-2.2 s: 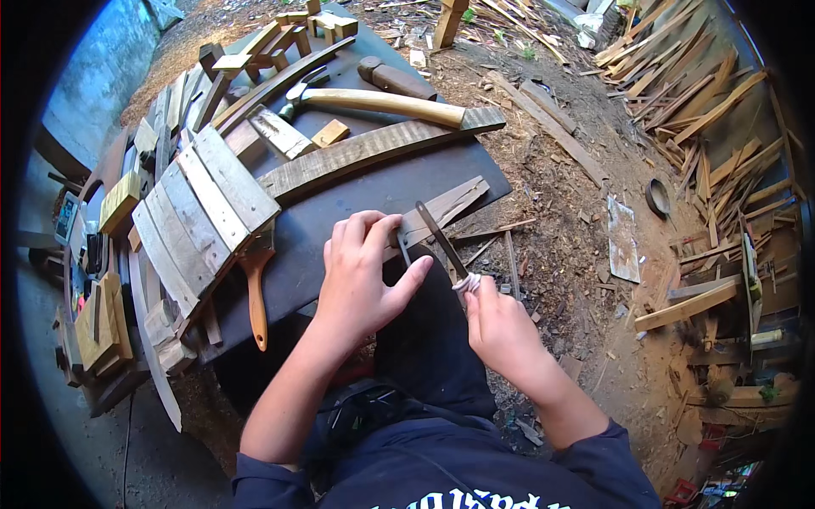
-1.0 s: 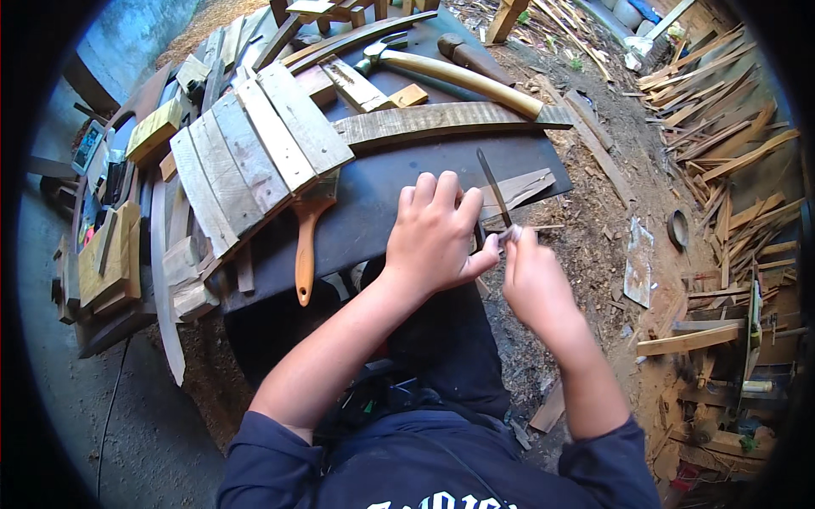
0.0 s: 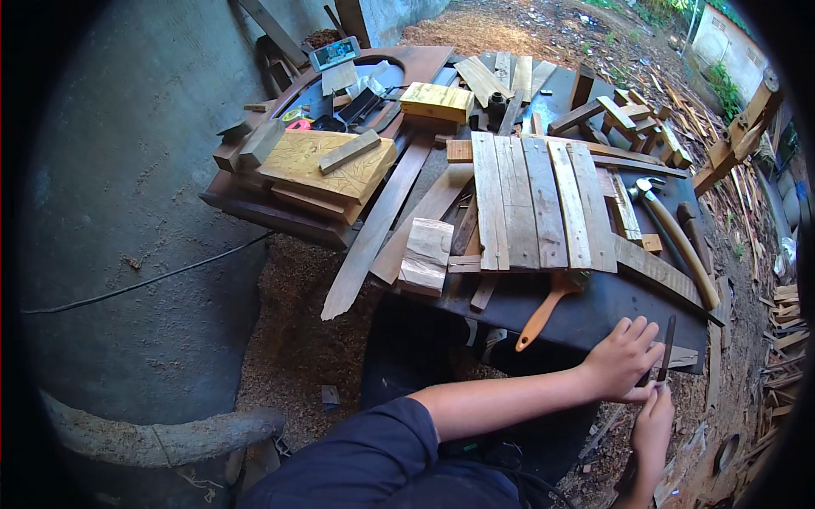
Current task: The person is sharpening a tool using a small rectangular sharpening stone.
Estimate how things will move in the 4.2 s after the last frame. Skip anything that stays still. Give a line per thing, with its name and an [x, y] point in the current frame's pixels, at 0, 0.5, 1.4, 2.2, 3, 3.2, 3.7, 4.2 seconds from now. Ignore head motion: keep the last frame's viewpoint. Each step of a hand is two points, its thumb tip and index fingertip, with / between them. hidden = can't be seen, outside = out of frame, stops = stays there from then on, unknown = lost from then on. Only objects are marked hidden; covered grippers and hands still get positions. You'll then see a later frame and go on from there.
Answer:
small hand saw with dark narrow blade: [666, 360] [659, 383] [662, 353] [653, 364] [653, 366] [642, 386] [652, 353] [659, 394]
right hand: [654, 391]/[651, 389] [646, 414]/[643, 410] [649, 384]/[645, 385] [638, 399]/[641, 400] [640, 394]/[642, 394] [627, 415]/[628, 419] [640, 389]/[641, 392] [648, 424]/[643, 420]

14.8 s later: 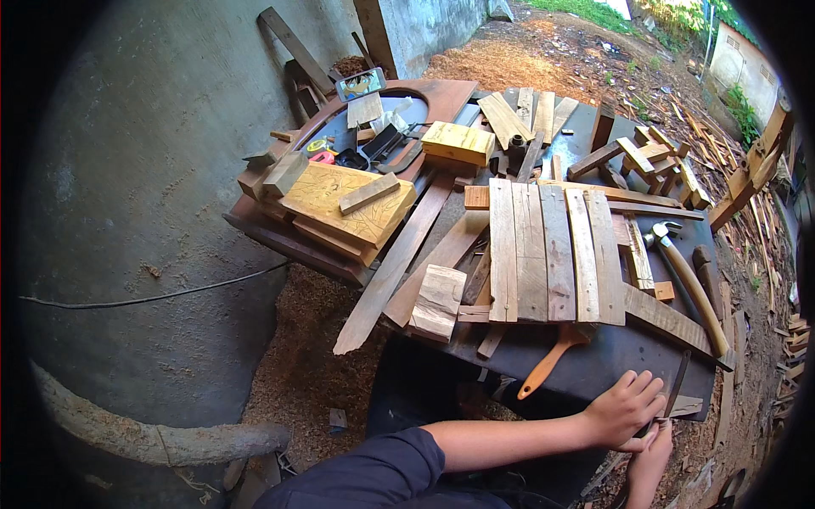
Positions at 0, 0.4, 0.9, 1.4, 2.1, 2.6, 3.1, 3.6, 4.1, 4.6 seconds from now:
small hand saw with dark narrow blade: [674, 394] [675, 394] [673, 393] [674, 393] [678, 393] [665, 417] [663, 421] [669, 401] [649, 422] [658, 406]
right hand: [654, 424]/[650, 419] [654, 424]/[651, 416] [655, 423]/[650, 416] [655, 427]/[653, 420] [662, 428]/[660, 427] [648, 448]/[644, 446] [649, 447]/[646, 443] [653, 436]/[648, 433] [635, 450]/[632, 455] [641, 437]/[638, 439]

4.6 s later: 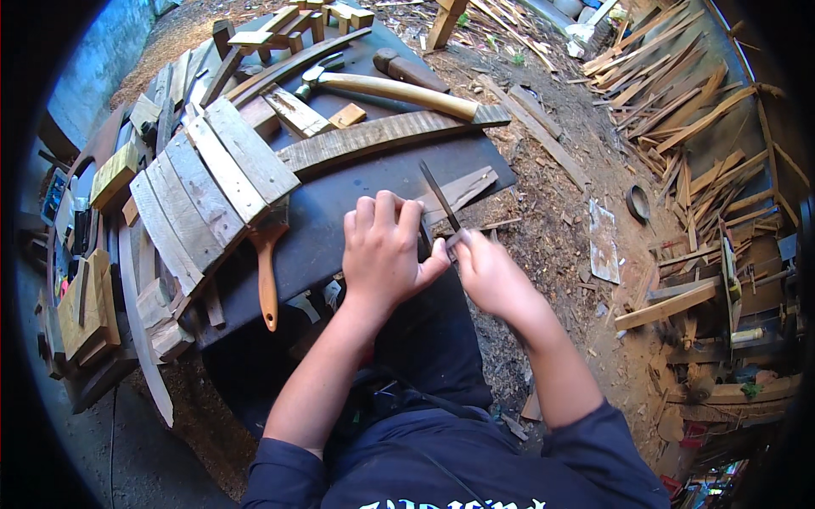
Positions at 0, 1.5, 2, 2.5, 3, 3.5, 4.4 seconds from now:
small hand saw with dark narrow blade: [447, 210] [442, 201] [453, 198] [445, 198] [444, 200] [441, 201] [434, 192]
left hand: [435, 245]/[412, 210] [292, 316]/[284, 303] [329, 346]/[322, 312] [401, 340]/[410, 294] [470, 424]/[488, 388] [432, 392]/[438, 313] [381, 313]/[380, 276]
right hand: [458, 249]/[461, 250] [453, 237]/[458, 240] [453, 233]/[454, 234] [452, 234]/[452, 235] [454, 237]/[456, 241] [449, 238]/[451, 241] [447, 233]/[450, 236]

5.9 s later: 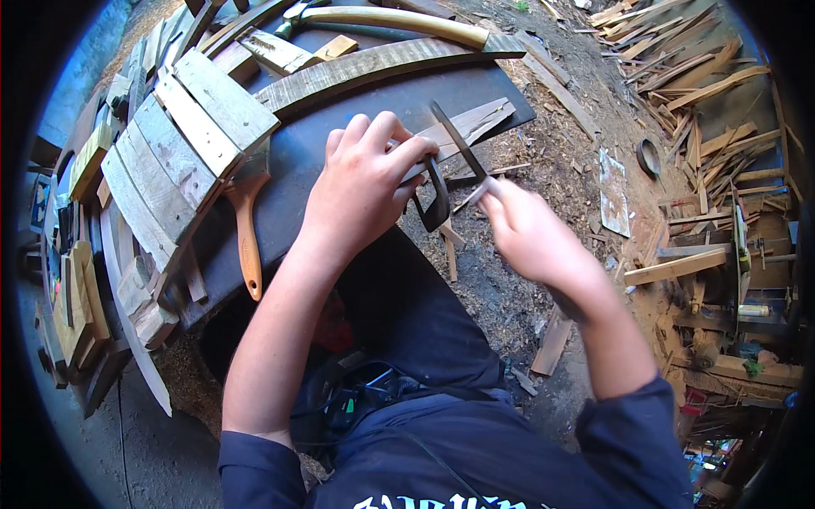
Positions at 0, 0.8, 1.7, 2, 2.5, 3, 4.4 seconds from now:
small hand saw with dark narrow blade: [469, 154] [480, 153] [491, 183] [486, 184] [468, 139] [483, 164] [492, 177]
right hand: [494, 195]/[489, 201] [496, 194]/[492, 202] [501, 215]/[498, 222] [497, 222]/[493, 225] [487, 183]/[482, 189] [500, 209]/[498, 215] [503, 215]/[497, 219]

